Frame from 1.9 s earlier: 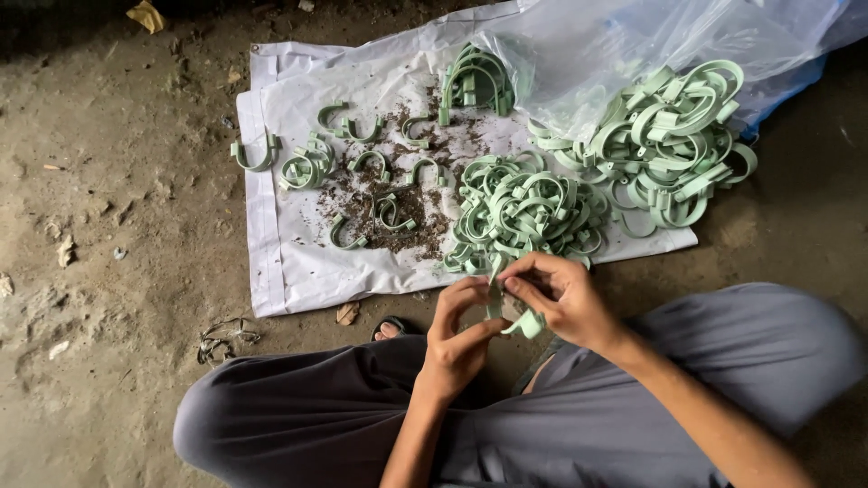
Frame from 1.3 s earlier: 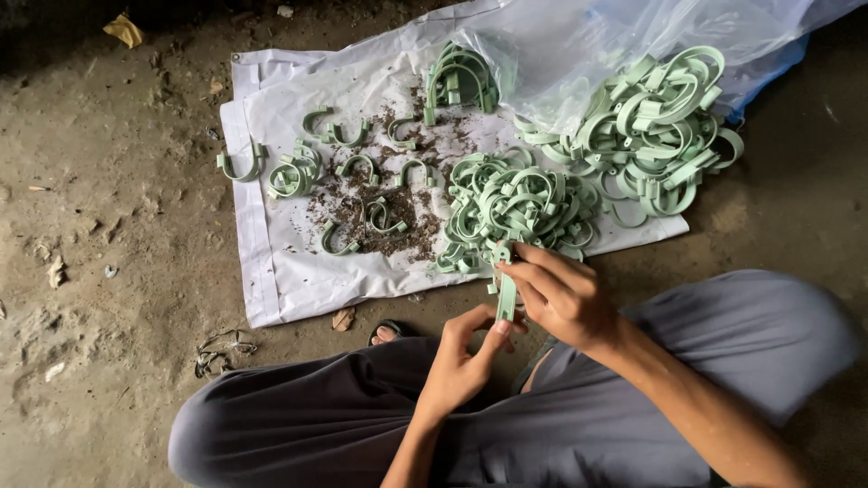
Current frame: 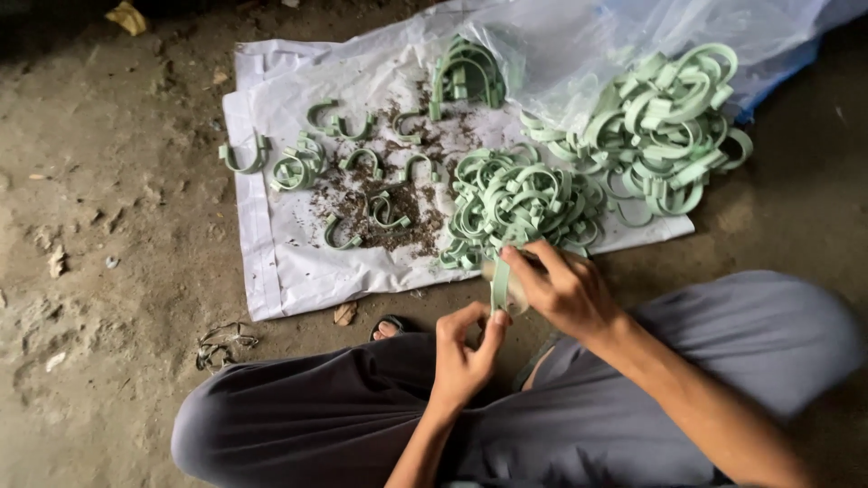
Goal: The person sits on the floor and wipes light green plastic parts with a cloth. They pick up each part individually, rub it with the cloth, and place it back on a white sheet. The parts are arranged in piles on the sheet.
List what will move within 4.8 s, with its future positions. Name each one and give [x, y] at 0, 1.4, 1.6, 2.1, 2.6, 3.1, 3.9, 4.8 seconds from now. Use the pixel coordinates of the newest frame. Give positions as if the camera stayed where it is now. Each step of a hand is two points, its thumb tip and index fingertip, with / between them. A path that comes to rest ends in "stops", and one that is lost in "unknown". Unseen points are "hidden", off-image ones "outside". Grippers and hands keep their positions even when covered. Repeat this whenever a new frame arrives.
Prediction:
light green U-shaped plastic clamp: [500, 282] [474, 296] [461, 288] [489, 250] [580, 150] hidden hidden hidden
dirty grey and pink cloth: [518, 282] [527, 278] [507, 295] [523, 303] [522, 330] [518, 331] [505, 334] [506, 352]
left hand: [501, 313]/[498, 341] [477, 318]/[477, 316] [467, 306]/[460, 289] [531, 324]/[511, 314] [579, 373]/[560, 378] [588, 369]/[559, 374] [574, 364]/[552, 367] [305, 299]/[292, 281]
right hand: [520, 256]/[507, 251] [528, 261]/[525, 252] [487, 321]/[490, 308] [508, 283]/[506, 296] [596, 172]/[588, 181] [534, 183]/[540, 187] [542, 183]/[540, 171] [633, 321]/[604, 328]

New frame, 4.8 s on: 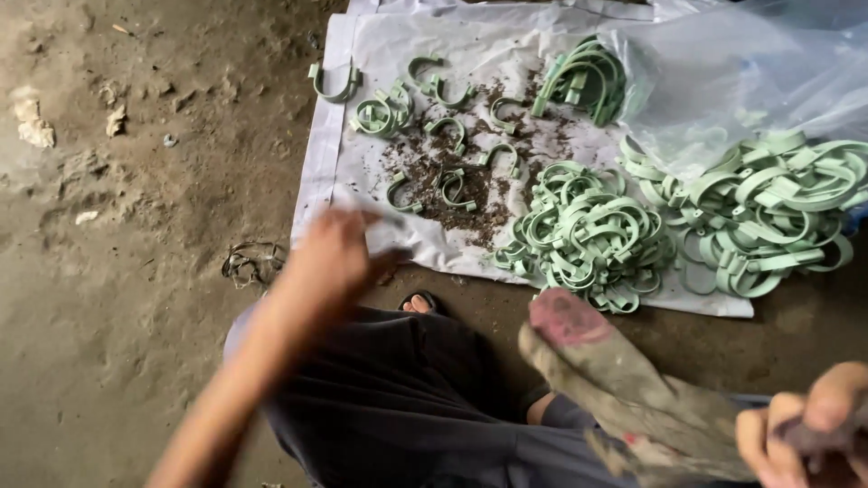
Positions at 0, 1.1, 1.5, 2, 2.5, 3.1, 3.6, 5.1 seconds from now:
dirty grey and pink cloth: [651, 400] [606, 334] [611, 328] [637, 326] [642, 317] [626, 329] [648, 339] [670, 364]
light green U-shaped plastic clamp: [399, 198] [476, 159] [597, 304] [612, 315] [593, 296] [600, 303] [588, 293] [633, 368]
left hand: [403, 257]/[391, 233] [462, 166]/[461, 180] [563, 328]/[572, 346] [614, 362]/[565, 375] [590, 339]/[556, 355] [592, 343]/[586, 363] [580, 340]/[586, 348] [612, 439]/[590, 408]
right hand: [856, 432]/[808, 424] [667, 320]/[660, 292] [616, 295]/[611, 263] [630, 300]/[642, 276] [639, 314]/[673, 264] [623, 338]/[646, 309] [674, 359]/[694, 339] [661, 360]/[677, 345]

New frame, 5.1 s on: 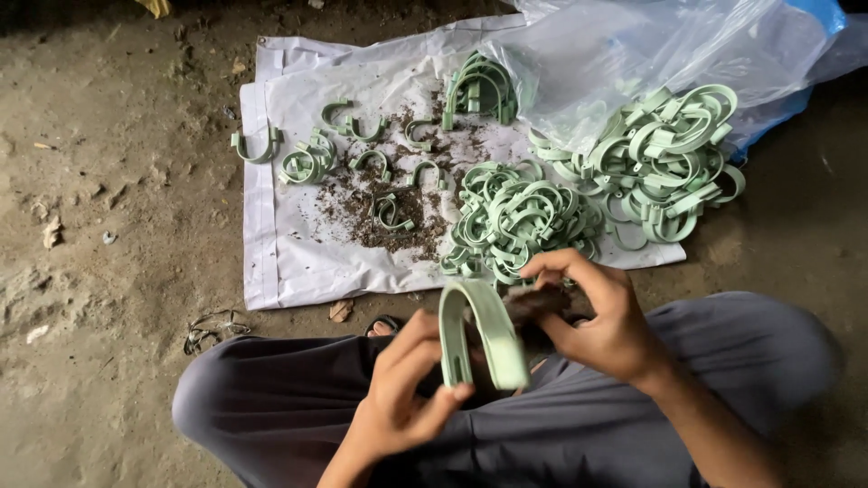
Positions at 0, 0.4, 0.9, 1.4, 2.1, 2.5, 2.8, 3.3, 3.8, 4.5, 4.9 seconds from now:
dirty grey and pink cloth: [533, 312] [536, 301] [549, 299] [534, 328] [511, 339] [528, 344] [521, 309] [521, 320] [520, 316] [519, 320] [503, 307]
light green U-shaped plastic clamp: [475, 319] [480, 349] [484, 332] [504, 284] [440, 250] [458, 271] [483, 288] [483, 286] [481, 285] [479, 282] [483, 293]
left hand: [468, 383]/[459, 365] [461, 413]/[473, 382] [474, 395]/[478, 367] [504, 348]/[504, 325] [440, 303]/[464, 305] [467, 316]/[483, 314] [485, 332]/[502, 332] [488, 339]/[497, 341] [483, 334]/[486, 335] [479, 325]/[485, 326] [487, 330]/[473, 346]
right hand: [528, 311]/[532, 293] [551, 297]/[579, 308] [538, 293]/[555, 275] [514, 306]/[518, 285] [583, 378]/[556, 363] [561, 296]/[552, 313] [520, 306]/[502, 313] [506, 309]/[515, 297] [494, 321]/[484, 300] [487, 324]/[475, 315] [505, 287]/[491, 271]

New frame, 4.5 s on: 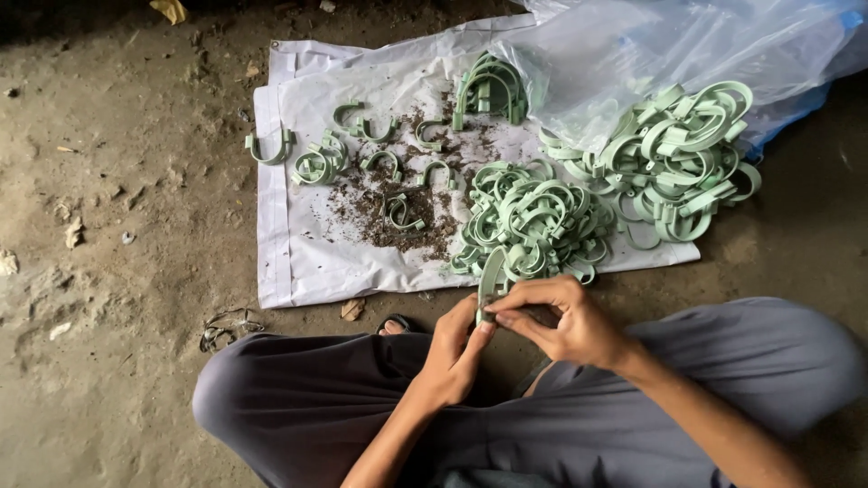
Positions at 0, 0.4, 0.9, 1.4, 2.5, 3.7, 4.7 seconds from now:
dirty grey and pink cloth: [529, 316] [513, 303] [510, 284] [529, 299] [506, 293] [529, 313] [510, 299]
light green U-shaped plastic clamp: [490, 278] [493, 289] [490, 291] [499, 290] [478, 294] [506, 271] [485, 274]
left hand: [490, 320]/[495, 321] [498, 325]/[484, 342] [496, 325]/[477, 346] [500, 333]/[470, 282] [472, 309]/[481, 318] [502, 316]/[498, 302] [490, 307]/[491, 303]
right hand: [497, 319]/[486, 311] [515, 283]/[502, 268] [506, 278]/[495, 262] [516, 281]/[511, 274] [507, 293]/[495, 290] [511, 278]/[517, 294] [506, 291]/[488, 285]

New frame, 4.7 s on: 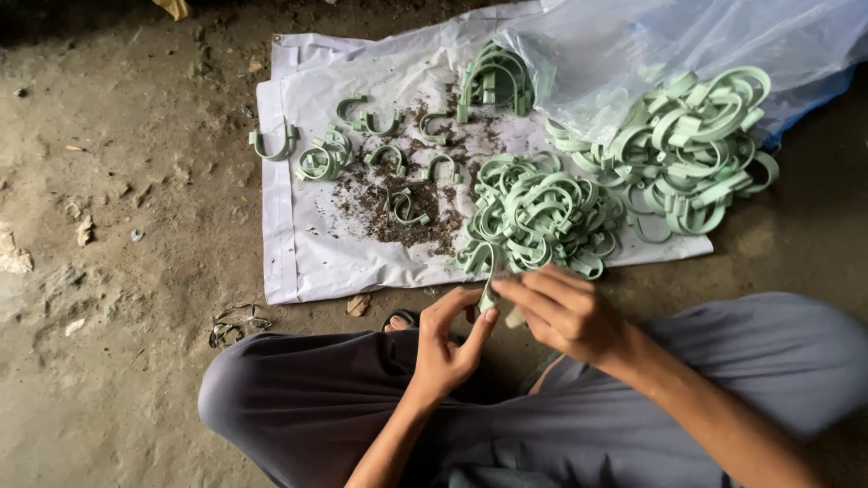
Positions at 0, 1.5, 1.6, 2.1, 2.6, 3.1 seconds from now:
dirty grey and pink cloth: [513, 301] [536, 305] [537, 287] [546, 307] [583, 276] [573, 305]
light green U-shaped plastic clamp: [487, 275] [506, 277] [513, 268] [516, 291] [529, 324] [524, 313]
left hand: [493, 309]/[493, 305] [490, 311]/[488, 314] [495, 314]/[493, 312] [494, 324]/[491, 327] [495, 338]/[500, 360] [487, 340]/[498, 340]
right hand: [509, 293]/[490, 287] [534, 306]/[523, 285] [520, 319]/[510, 303] [541, 284]/[534, 272] [574, 258]/[571, 251] [575, 265]/[562, 258]

